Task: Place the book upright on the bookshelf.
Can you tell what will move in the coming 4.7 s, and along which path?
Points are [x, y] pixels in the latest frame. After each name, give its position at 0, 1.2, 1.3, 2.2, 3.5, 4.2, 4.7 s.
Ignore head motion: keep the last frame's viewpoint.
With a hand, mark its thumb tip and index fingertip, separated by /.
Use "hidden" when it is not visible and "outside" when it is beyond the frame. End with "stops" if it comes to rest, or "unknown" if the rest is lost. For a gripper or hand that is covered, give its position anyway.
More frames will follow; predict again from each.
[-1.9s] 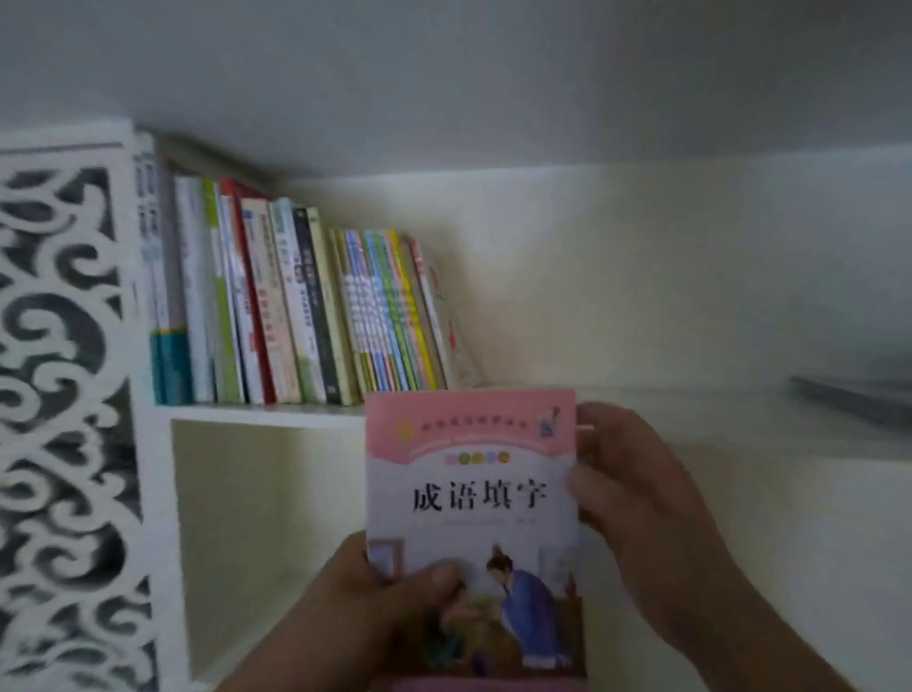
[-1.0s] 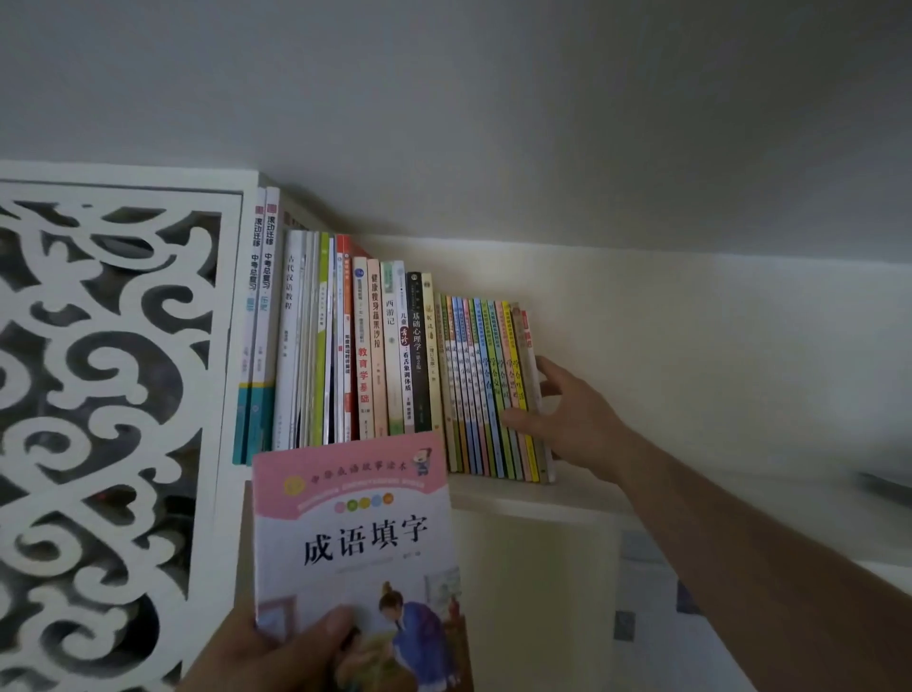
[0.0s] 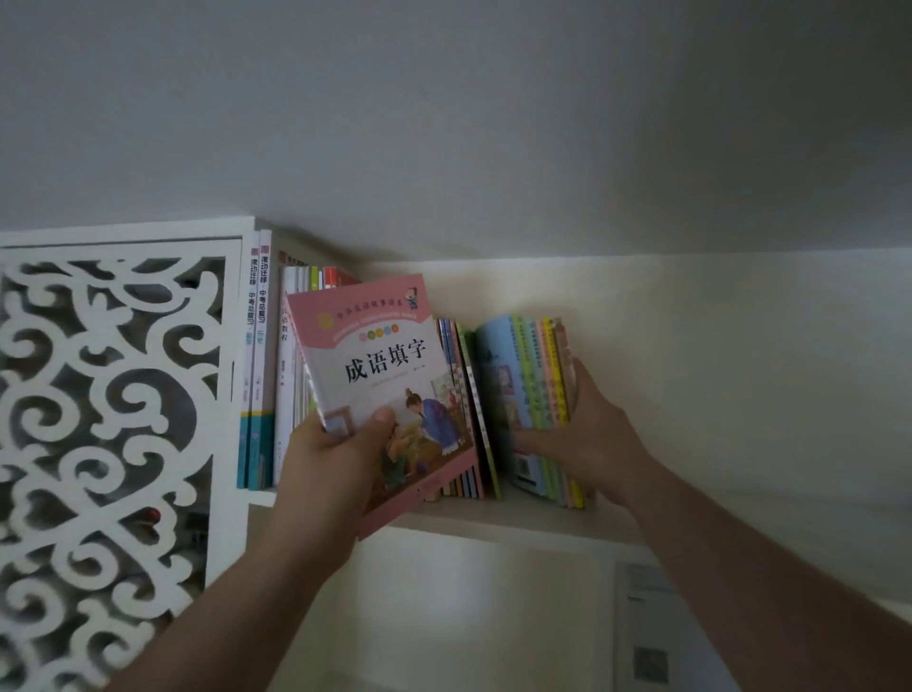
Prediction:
pink idiom book: [385, 397] [463, 394] [461, 393] hidden hidden hidden hidden
bunch of thin colorful books: [530, 411] [476, 393] [474, 392] hidden hidden hidden [486, 490]
left hand: [387, 411]/[384, 394] [477, 447]/[470, 425] [487, 451]/[473, 430] outside outside outside outside
right hand: [509, 437]/[542, 362] [461, 429]/[514, 385] [459, 423]/[513, 388] outside outside outside outside

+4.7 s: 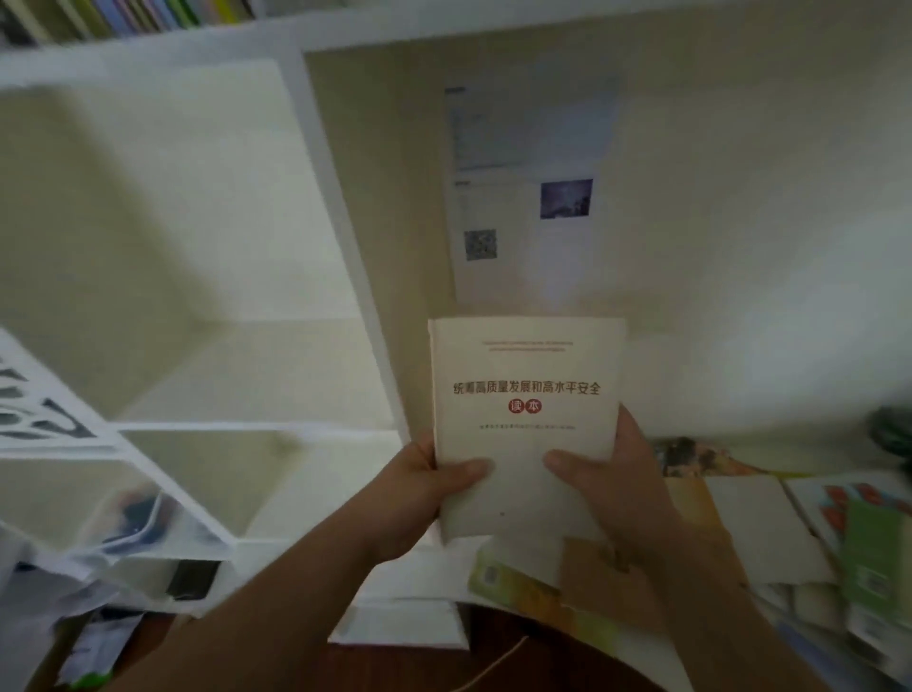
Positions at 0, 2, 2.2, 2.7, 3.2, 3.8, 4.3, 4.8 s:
cream book with red title: [527, 425] hidden outside outside outside outside stops
bunch of thin colorful books: [142, 14] hidden outside outside outside outside outside outside

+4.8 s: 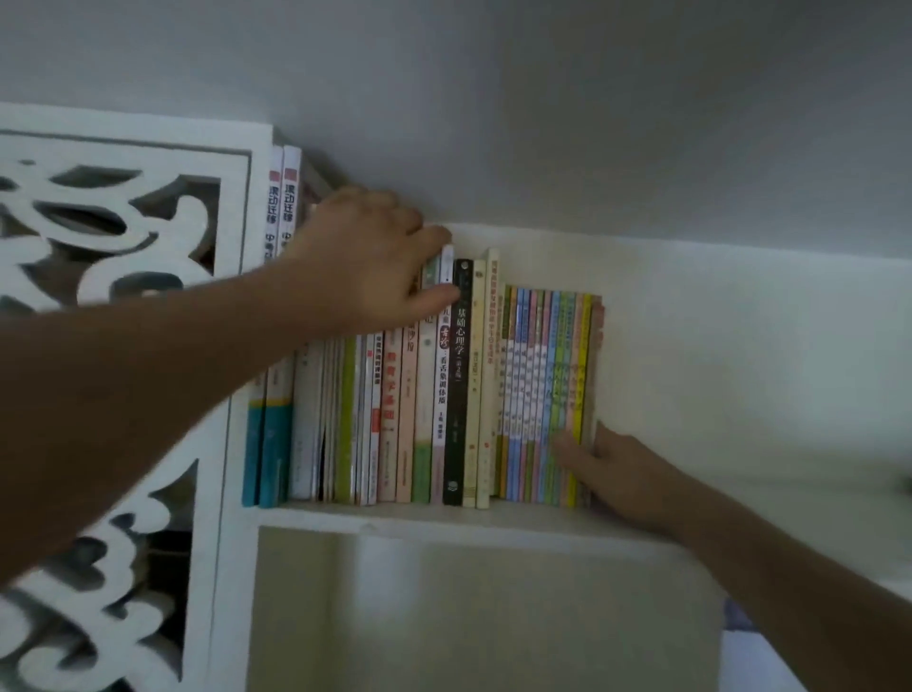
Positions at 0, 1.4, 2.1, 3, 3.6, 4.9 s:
cream book with red title: [489, 378] [428, 302] [445, 259] [446, 304] [554, 316] [452, 426]
bunch of thin colorful books: [546, 397] [562, 418] [603, 433] [625, 435] [596, 435] [559, 411]
left hand: [458, 279]/[436, 227] [411, 110]/[415, 19] [441, 48]/outside [409, 165]/[413, 103] [617, 190]/[631, 123] [569, 317]/[556, 278]
right hand: [552, 433]/[539, 422] [494, 304]/[518, 224] [503, 347]/[522, 253] [530, 341]/[532, 281] [485, 355]/[504, 286] [518, 391]/[561, 339]

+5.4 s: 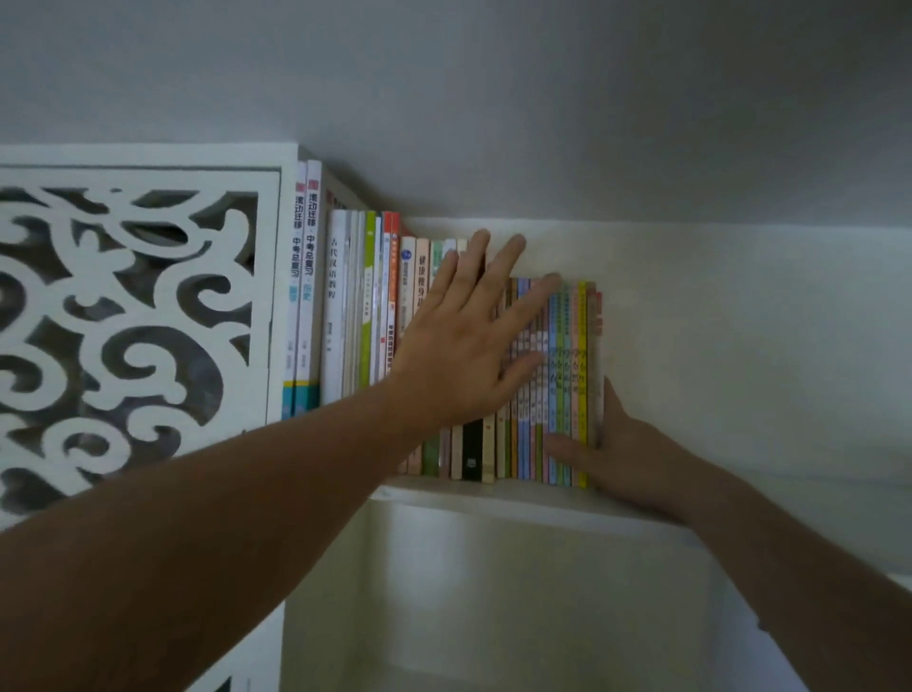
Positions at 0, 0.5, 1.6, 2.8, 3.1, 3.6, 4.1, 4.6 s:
brown illustrated book: hidden hidden outside outside outside outside outside [198, 501]
left hand: [538, 345]/[540, 268] [511, 449]/[485, 362] outside outside outside outside outside [164, 580]/[169, 508]
right hand: [540, 429]/[572, 360] [580, 458]/[606, 414] outside outside outside outside outside [403, 348]/[445, 239]

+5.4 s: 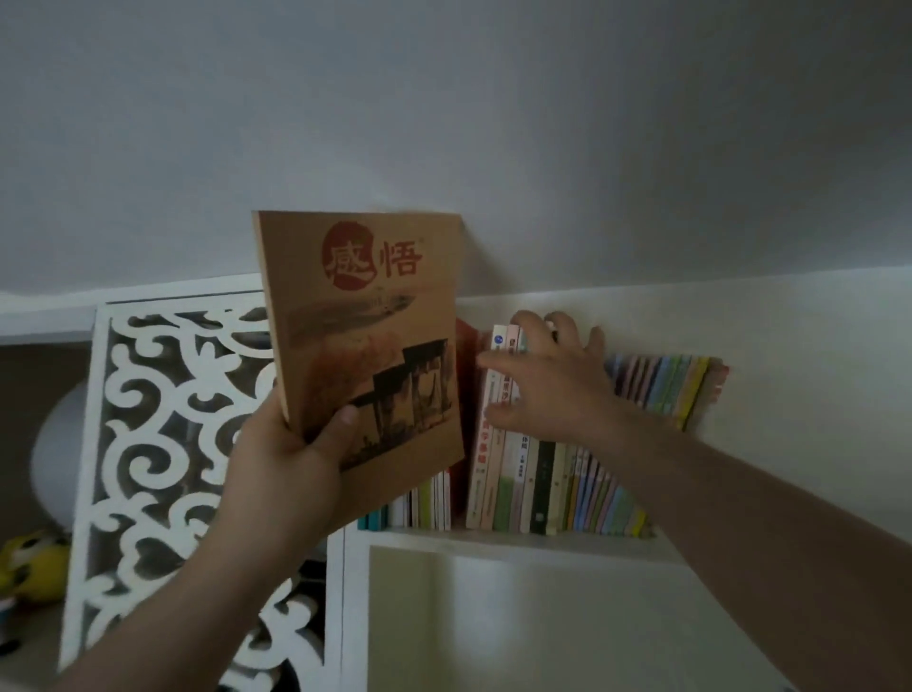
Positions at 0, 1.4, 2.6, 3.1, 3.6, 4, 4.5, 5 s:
brown illustrated book: [368, 364] [452, 414] [460, 487] stops
bunch of thin colorful books: [641, 442] [640, 441] [744, 487] [674, 442] [600, 439] [603, 434] [598, 442] [604, 445]
left hand: [348, 400]/[349, 385] [472, 466]/[442, 457] [831, 542]/[838, 436] [755, 459]/[756, 345] [595, 349]/[571, 353] [564, 416]/[572, 369] [626, 396]/[600, 356] [617, 404]/[583, 339]
right hand: [481, 413]/[475, 356] [466, 378]/[461, 328] [819, 470]/[857, 450] [754, 361]/[760, 339] [568, 408]/[587, 361] [567, 442]/[646, 350] [606, 456]/[638, 390] [628, 471]/[651, 447]

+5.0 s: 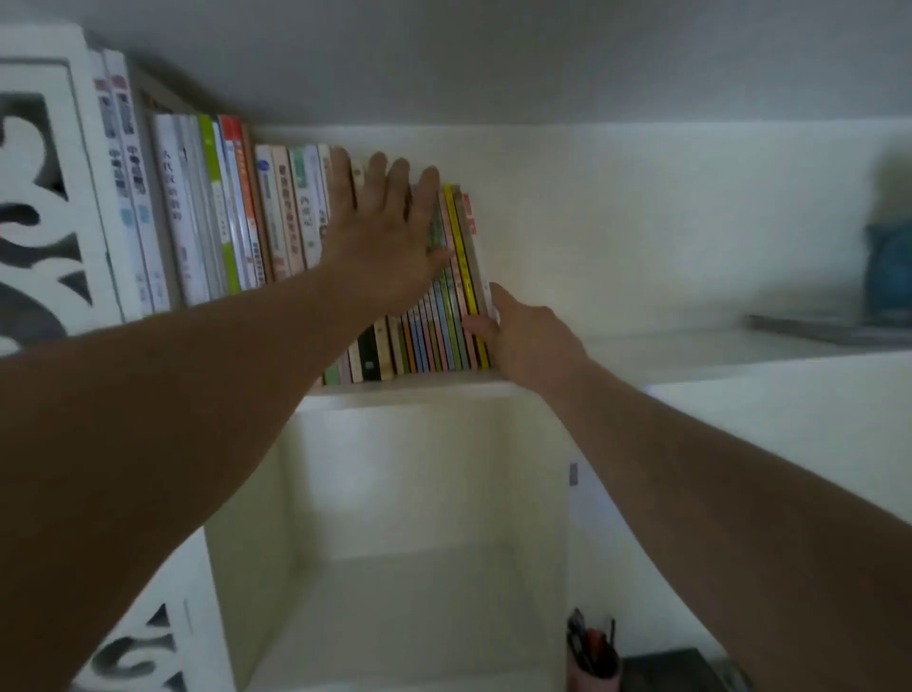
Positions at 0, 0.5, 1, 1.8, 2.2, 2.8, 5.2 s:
orange and white textbook: hidden outside outside [871, 690] [867, 686] [835, 669] hidden
bunch of thin colorful books: [445, 293] [462, 368] hidden hidden hidden hidden hidden
left hand: [455, 245]/[421, 175] [650, 639]/[662, 583] outside outside [835, 673]/[821, 661] [794, 658]/[783, 659] unknown
right hand: [465, 314]/[487, 293] [692, 602]/[668, 549] outside outside/[894, 668] outside/[869, 687] outside/[833, 660] unknown

